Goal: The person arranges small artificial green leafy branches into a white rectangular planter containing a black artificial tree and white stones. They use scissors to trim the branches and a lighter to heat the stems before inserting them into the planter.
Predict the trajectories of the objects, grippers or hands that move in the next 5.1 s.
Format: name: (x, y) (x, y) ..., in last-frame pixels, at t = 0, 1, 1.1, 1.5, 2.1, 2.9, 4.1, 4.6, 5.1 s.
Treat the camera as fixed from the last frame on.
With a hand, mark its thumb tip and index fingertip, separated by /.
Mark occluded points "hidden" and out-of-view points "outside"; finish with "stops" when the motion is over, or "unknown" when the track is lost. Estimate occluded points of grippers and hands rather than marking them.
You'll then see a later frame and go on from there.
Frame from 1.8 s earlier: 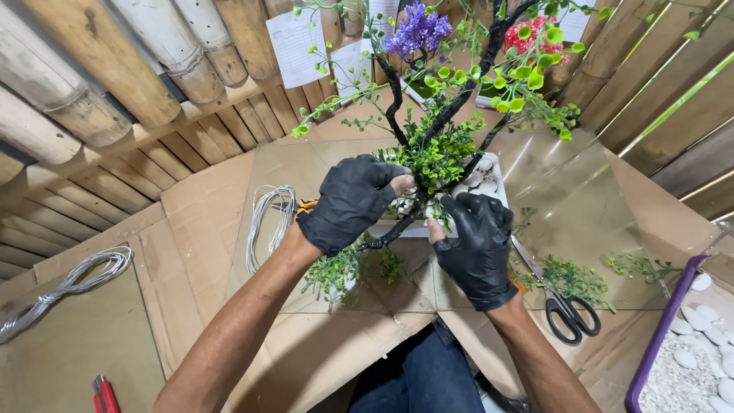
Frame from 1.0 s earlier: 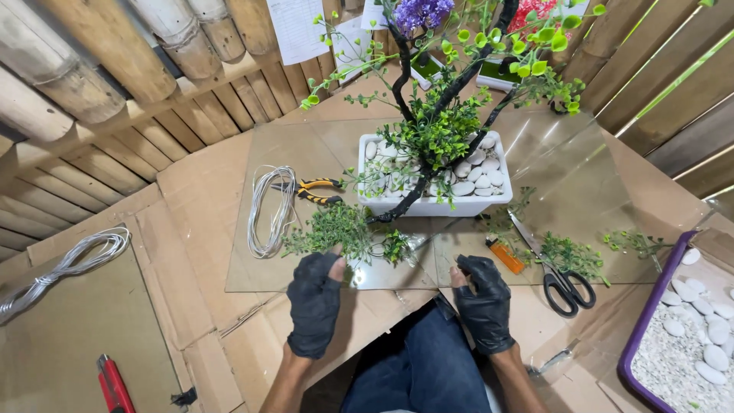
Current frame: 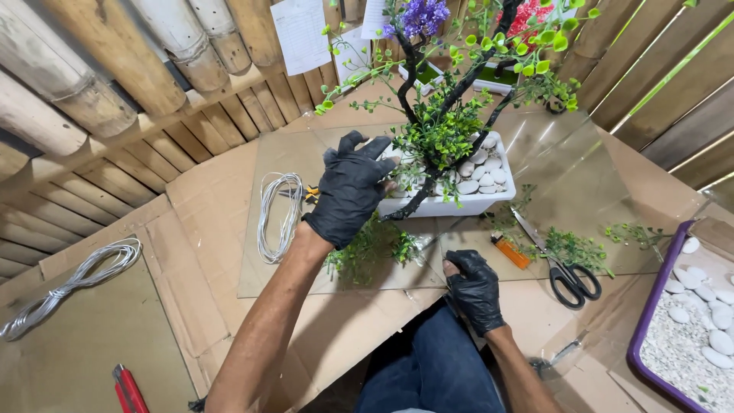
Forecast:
round-leaf artificial sprig: hidden hidden hidden hidden hidden hidden hidden (548, 237) (488, 332)
left hand: (390, 184)/(394, 162) (409, 172)/(401, 171) (412, 171)/(403, 171) (412, 184)/(412, 176) (352, 200)/(341, 179) (366, 289)/(355, 284) (370, 315)/(364, 303) (410, 307)/(407, 284) (464, 298)/(474, 277)
right hand: (442, 261)/(446, 254) (440, 190)/(431, 167) (437, 189)/(431, 167) (434, 188)/(429, 173) (462, 201)/(468, 180) (399, 279)/(400, 269) (514, 250)/(518, 242) (552, 233)/(546, 238) (504, 310)/(489, 313)

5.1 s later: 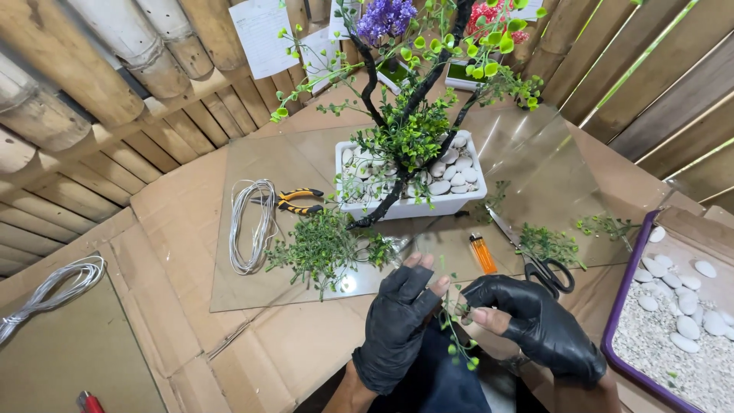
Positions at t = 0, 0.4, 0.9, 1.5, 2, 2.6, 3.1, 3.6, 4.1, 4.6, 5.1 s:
round-leaf artificial sprig: (458, 333) (450, 339) (447, 356) (468, 296) (443, 248) (476, 250) (478, 266) (471, 236) (471, 200) (454, 209) (453, 206)
left hand: (437, 298)/(444, 277) (435, 301)/(448, 280) (443, 308)/(456, 291) (444, 298)/(447, 289) (441, 286)/(446, 300) (435, 283)/(444, 296) (432, 280)/(440, 306) (419, 251)/(429, 264) (399, 210)/(408, 221) (401, 204)/(396, 195) (403, 200)/(403, 195)
right hand: (473, 310)/(459, 313) (469, 322)/(458, 330) (469, 325)/(455, 339) (486, 294)/(468, 308) (462, 287)/(458, 283) (451, 276)/(463, 288) (440, 286)/(442, 288) (437, 249)/(437, 246) (430, 203)/(442, 205) (413, 198)/(429, 204) (411, 189)/(432, 191)

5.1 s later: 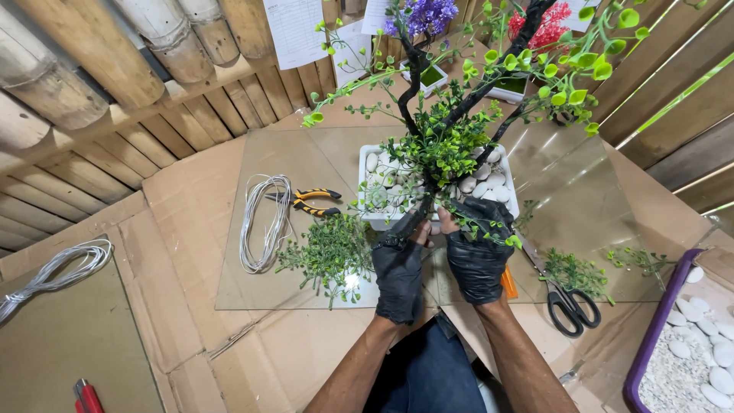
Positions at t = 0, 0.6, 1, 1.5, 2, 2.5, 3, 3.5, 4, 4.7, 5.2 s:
round-leaf artificial sprig: (479, 227) (476, 223) (472, 227) (464, 234) (473, 233) stops
small green leafy sprig: (638, 260) (638, 260) (638, 260) (638, 260) (638, 260) (638, 260) (638, 260) (620, 261) (509, 307) (514, 372) (562, 353)
bunch of fine-leaved artificial greenery: (575, 273) (575, 273) (575, 273) (575, 273) (575, 273) (575, 273) (575, 273) (575, 273) (575, 273) (574, 270) (556, 265)
left hand: (427, 217)/(427, 211) (434, 214)/(434, 207) (432, 209)/(433, 195) (436, 209)/(440, 201) (440, 221)/(433, 216) (414, 298)/(418, 289) (410, 297)/(412, 292) (413, 303)/(415, 295) (492, 321)/(475, 278) (489, 354)/(529, 325) (551, 338)/(563, 313)
right hand: (438, 207)/(461, 212) (440, 203)/(450, 208) (442, 208)/(448, 210) (437, 205)/(440, 201) (456, 217)/(461, 208) (506, 308)/(503, 301) (621, 316)/(607, 284) (640, 264)/(631, 260) (539, 308)/(513, 294) (608, 312)/(603, 297) (602, 269)/(600, 261)

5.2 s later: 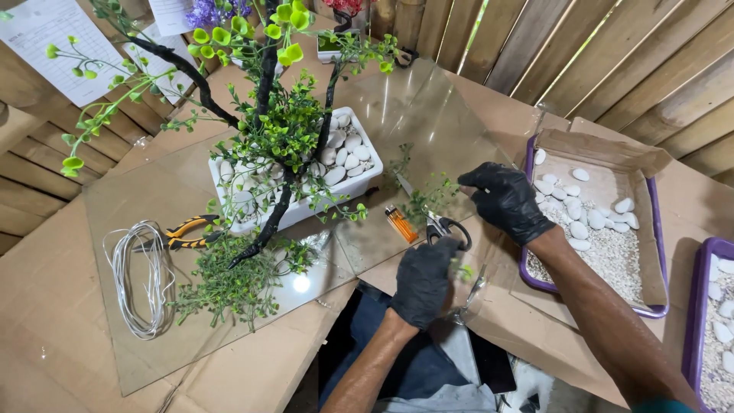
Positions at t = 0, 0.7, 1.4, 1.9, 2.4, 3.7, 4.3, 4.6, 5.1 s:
small green leafy sprig: (462, 271) (386, 235) (342, 223) (335, 229) hidden hidden hidden hidden hidden
bunch of fine-leaved artificial greenery: (430, 200) (391, 227) (350, 236) (346, 226) (339, 226) (338, 241) stops
round-leaf artificial sprig: hidden (426, 193) (425, 181) (445, 143) (404, 149) (302, 356) (295, 350) (310, 336) (304, 332)
left hand: (452, 262)/(452, 237) (394, 236)/(378, 218) (354, 236)/(357, 264) (346, 250)/(305, 216) (331, 253)/(321, 236) (347, 333)/(332, 332) (347, 331)/(343, 335) (360, 325)/(352, 315) (361, 321)/(361, 321)
right hand: (463, 188)/(459, 182) (434, 188)/(430, 183) (451, 178)/(450, 172) (435, 191)/(441, 177) (423, 201)/(425, 194) (355, 347)/(348, 332) (344, 347)/(351, 338) (368, 338)/(360, 327) (373, 328)/(370, 308)

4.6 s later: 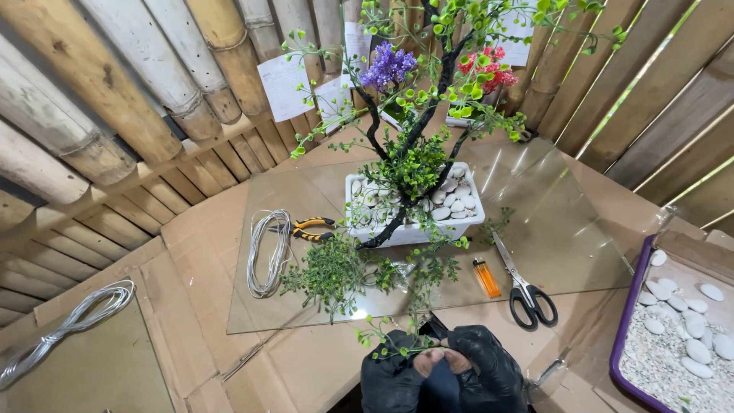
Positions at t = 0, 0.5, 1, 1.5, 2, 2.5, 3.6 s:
round-leaf artificial sprig: (390, 341) (388, 334) (259, 280) (267, 264) (304, 255) (332, 252) (352, 221)
left hand: (430, 355)/(424, 346) (439, 346)/(436, 348) (326, 278)/(307, 261) (314, 258)/(320, 251) (351, 247)/(358, 267) (370, 243)/(373, 240) (382, 223)/(388, 225)
right hand: (451, 349)/(445, 340) (451, 351)/(452, 333) (450, 310)/(450, 291) (433, 297)/(431, 281) (438, 309)/(437, 298) (435, 321)/(433, 310) (429, 310)/(427, 301)

